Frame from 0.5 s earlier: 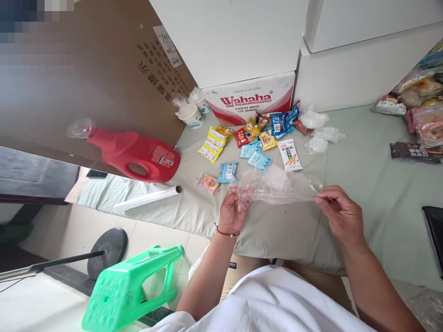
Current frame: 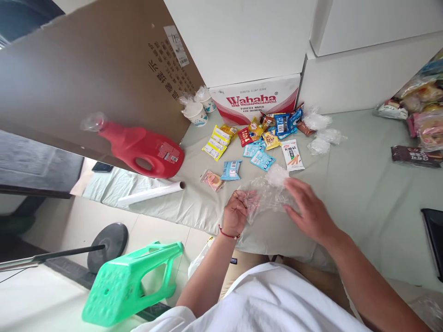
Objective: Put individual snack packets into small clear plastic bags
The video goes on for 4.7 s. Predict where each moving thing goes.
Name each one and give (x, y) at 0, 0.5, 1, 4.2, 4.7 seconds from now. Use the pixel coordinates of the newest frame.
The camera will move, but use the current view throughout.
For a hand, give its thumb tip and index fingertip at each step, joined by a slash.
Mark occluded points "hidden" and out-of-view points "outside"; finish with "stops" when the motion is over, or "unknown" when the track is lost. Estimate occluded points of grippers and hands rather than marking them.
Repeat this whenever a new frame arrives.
clear plastic film sheet: (269, 196) (274, 202) (280, 218) (342, 240) (316, 222)
yellow and white snack packet strip: (217, 143) (217, 143) (217, 143) (211, 265) hidden
left hand: (246, 202)/(244, 197) (247, 188)/(242, 190) (232, 198)/(226, 188) (212, 251)/(213, 250) (192, 233)/(191, 231)
right hand: (289, 204)/(283, 185) (292, 220)/(286, 222) (293, 251)/(281, 246) (308, 224)/(301, 218) (286, 201)/(276, 187)

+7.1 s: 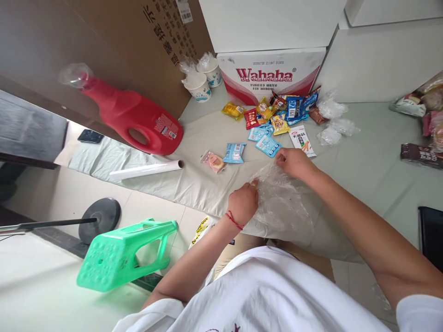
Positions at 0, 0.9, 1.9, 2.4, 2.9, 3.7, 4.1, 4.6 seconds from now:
clear plastic film sheet: (282, 198) (280, 204) (276, 202) (276, 202) (276, 202) (276, 198) (272, 201) (272, 201)
light blue snack packet with barcode: (235, 153) (235, 153) (273, 184) (276, 186) (276, 193) (276, 193) (272, 191) (265, 196)
left hand: (256, 192)/(257, 179) (252, 196)/(250, 177) (257, 204)/(248, 177) (251, 210)/(245, 177) (245, 190)/(244, 177) (257, 180)/(261, 172) (260, 187)/(261, 171) (253, 182)/(259, 171)
right hand: (279, 160)/(278, 159) (284, 167)/(274, 162) (272, 191)/(269, 176) (280, 193)/(272, 175) (247, 223)/(249, 208) (257, 230)/(247, 225) (281, 200)/(271, 184) (269, 205)/(263, 188)

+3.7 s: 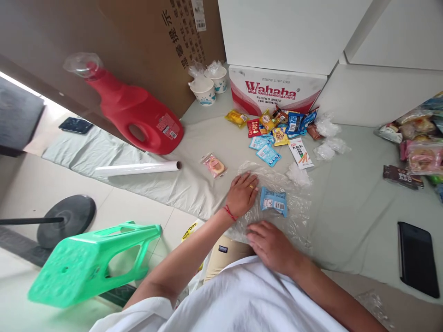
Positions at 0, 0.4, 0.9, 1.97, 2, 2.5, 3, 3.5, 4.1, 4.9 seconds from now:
light blue snack packet with barcode: (274, 201) (271, 199) (264, 204) (267, 205) (267, 205) (263, 203) (265, 204) (264, 204) stops
pink clear snack packet: (213, 165) (213, 165) (213, 165) (213, 165) (213, 165) (213, 165) (213, 165) (213, 163) (303, 164) (301, 173)
brown and cream snack packet: hidden hidden hidden (277, 152) (279, 153) (286, 156) stops
left hand: (257, 187)/(261, 180) (259, 194)/(261, 179) (253, 189)/(258, 179) (255, 191)/(258, 179) (255, 191)/(257, 179) (253, 188)/(257, 178) (254, 189)/(258, 177) (253, 193)/(256, 178) (254, 189)/(258, 178) (261, 204)/(264, 193)
right hand: (255, 238)/(245, 232) (279, 208)/(270, 192) (268, 213)/(263, 195) (279, 145)/(281, 143) (282, 148)/(283, 145) (273, 205)/(265, 195) (262, 197)/(256, 188) (217, 170)/(218, 162) (302, 174)/(304, 160) (282, 245)/(272, 240)

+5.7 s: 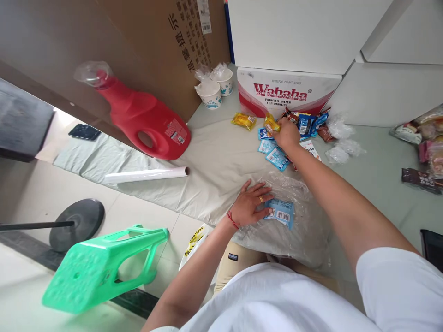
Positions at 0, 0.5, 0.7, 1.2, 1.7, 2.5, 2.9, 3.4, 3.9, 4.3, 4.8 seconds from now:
clear plastic film sheet: (288, 218) (288, 218) (288, 218) (288, 218) (286, 213) (282, 204) (286, 214) (284, 216) (286, 214) (281, 203) (284, 198)
golden yellow snack packet: (272, 124) (325, 190) (303, 206) (276, 209) (282, 214) (278, 211) (281, 213) (273, 146) (270, 150) stops
left hand: (273, 212)/(276, 198) (271, 209)/(276, 194) (267, 204)/(275, 189) (274, 220)/(282, 204) (276, 219)/(285, 210) (278, 220)/(285, 211) (279, 220)/(286, 207) (274, 150)/(271, 138) (251, 260)/(258, 237) (251, 217)/(254, 200) (250, 194)/(248, 190)
right hand: (272, 131)/(278, 125) (320, 201)/(330, 183) (309, 216)/(308, 195) (293, 227)/(278, 208) (286, 248)/(278, 247) (290, 214)/(287, 215) (299, 248)/(295, 246) (298, 239)/(293, 238) (309, 249)/(304, 247) (308, 209)/(307, 214) (317, 203)/(314, 203)

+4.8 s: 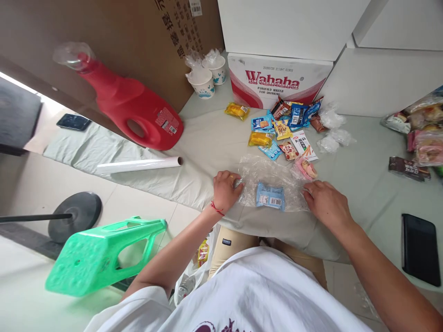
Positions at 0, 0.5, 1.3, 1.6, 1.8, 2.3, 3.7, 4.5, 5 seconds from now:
clear plastic film sheet: (273, 185) (270, 187) (280, 195) (286, 196) (285, 196) (272, 190) outside (407, 158) (407, 158)
light blue snack packet with barcode: (271, 196) (271, 196) (274, 193) (283, 195) (284, 196) (277, 191) outside (408, 158) (408, 158)
dark brown wrapped snack packet: (408, 169) (408, 169) (408, 169) (408, 169) (408, 169) (408, 169) (408, 169) (406, 157) (410, 148)
left hand: (242, 183)/(240, 179) (247, 185)/(239, 162) (260, 193)/(256, 192) (265, 201)/(279, 201) (271, 199)/(276, 193) (270, 196)/(264, 190) (240, 189)/(241, 187) (242, 192)/(244, 192) (243, 192)/(246, 192)
right hand: (305, 189)/(302, 190) (272, 170)/(269, 168) (269, 212)/(258, 204) (302, 195)/(292, 189) (296, 194)/(300, 187) (279, 197)/(277, 199) outside (394, 162)/(424, 159) (397, 152)/(430, 150)

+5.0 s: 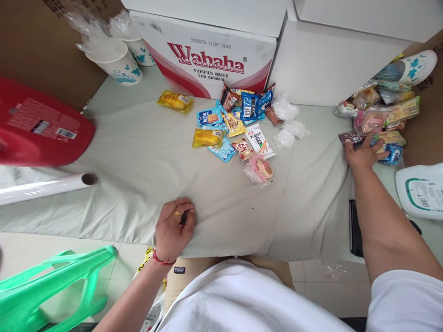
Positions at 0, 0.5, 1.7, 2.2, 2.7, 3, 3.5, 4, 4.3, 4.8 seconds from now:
pink clear snack packet: (260, 169) (260, 169) (296, 152) (271, 142) stops
golden yellow snack packet: (208, 138) (208, 138) (222, 140) stops
dark brown wrapped snack packet: (354, 139) (343, 141) stops
crumpled clear plastic cover: (253, 173) (253, 173) (253, 173) (259, 168) (241, 164) (241, 167) (241, 180) (241, 180) (241, 180) hidden
crumpled clear plastic cover: hidden hidden hidden hidden (262, 165) (281, 154) (283, 167) stops
white paper bowl with teal pattern: (117, 62) (117, 62) (117, 62) (117, 62) (117, 62) (117, 62) (117, 62) (123, 59) (163, 101) (254, 174)
crumpled clear plastic cover: (91, 33) (91, 33) (91, 33) (91, 33) (91, 33) (91, 33) (91, 33) (90, 29) (118, 77) (213, 162)
left hand: (190, 210)/(195, 209) (172, 188)/(175, 183) (226, 149)/(208, 124) (243, 171)/(240, 169) (240, 163)/(232, 168) (233, 158)/(236, 164) (154, 122)/(151, 118) (142, 61)/(131, 66) (166, 119)/(162, 119) (249, 205)/(252, 195)
right hand: (345, 142)/(369, 138) (347, 145)/(366, 135) (312, 148)/(305, 146) (259, 171)/(261, 173) (270, 167)/(274, 167) (289, 160)/(292, 164) (250, 188)/(249, 176) (249, 181)/(244, 174) (254, 181)/(247, 178) (275, 172)/(260, 156)

